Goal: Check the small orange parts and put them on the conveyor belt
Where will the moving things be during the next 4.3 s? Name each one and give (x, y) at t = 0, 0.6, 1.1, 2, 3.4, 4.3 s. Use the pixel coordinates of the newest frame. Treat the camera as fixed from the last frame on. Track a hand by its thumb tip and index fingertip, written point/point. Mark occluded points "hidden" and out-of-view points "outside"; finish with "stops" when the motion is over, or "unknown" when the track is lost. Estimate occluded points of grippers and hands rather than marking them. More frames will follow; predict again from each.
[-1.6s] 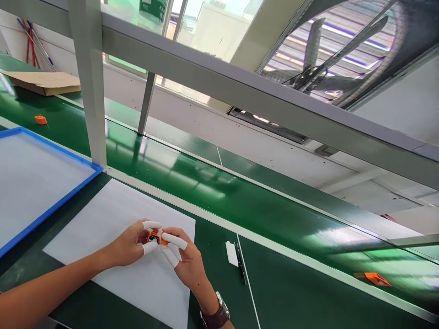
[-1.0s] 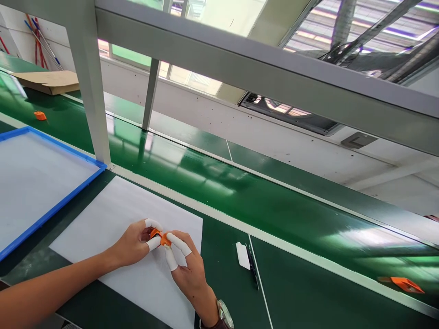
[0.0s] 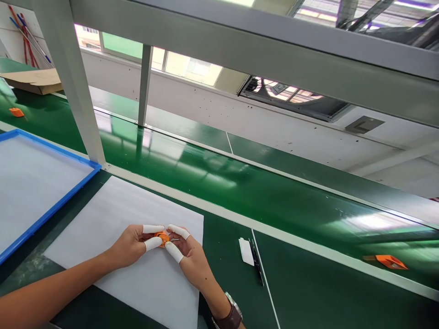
small orange plastic part: (163, 239) (162, 235) (133, 251) (177, 231) (167, 165) (116, 134)
left hand: (164, 240)/(170, 228) (166, 244)/(176, 236) (165, 246)/(172, 236) (164, 234)/(169, 226) (166, 163)/(162, 157) (162, 262)/(174, 268)
right hand: (168, 243)/(167, 226) (164, 245)/(162, 232) (165, 249)/(164, 234) (175, 238)/(167, 233) (177, 233)/(171, 230) (182, 235)/(172, 229)

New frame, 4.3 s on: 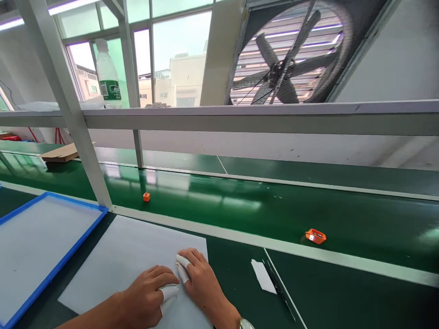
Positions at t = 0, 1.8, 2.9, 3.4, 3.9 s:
small orange plastic part: (316, 236) (316, 236) (316, 236) (205, 224) (152, 258)
right hand: (187, 267)/(175, 261) (187, 267)/(175, 255) (218, 239)/(211, 223) (209, 232)/(203, 216) (169, 262)/(164, 252)

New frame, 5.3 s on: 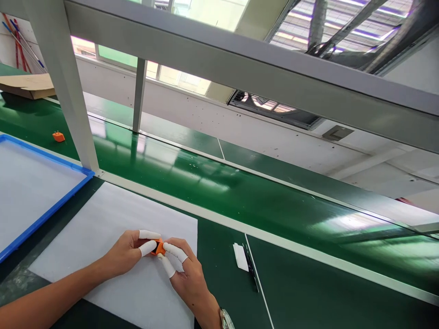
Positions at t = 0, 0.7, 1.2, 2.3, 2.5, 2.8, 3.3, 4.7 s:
small orange plastic part: (158, 247) (164, 242) (175, 243) (171, 245) (174, 254) (179, 256) (177, 248) (180, 199)
left hand: (159, 243)/(166, 239) (160, 253)/(168, 238) (159, 250)/(167, 239) (161, 252)/(167, 236) (160, 252)/(166, 236) (160, 254)/(167, 235) (161, 250)/(163, 235) (162, 193)/(157, 184)
right hand: (164, 256)/(162, 244) (164, 252)/(162, 236) (163, 251)/(161, 234) (165, 249)/(162, 233) (165, 249)/(163, 232) (167, 245)/(166, 228) (170, 242)/(165, 230) (170, 245)/(164, 238)

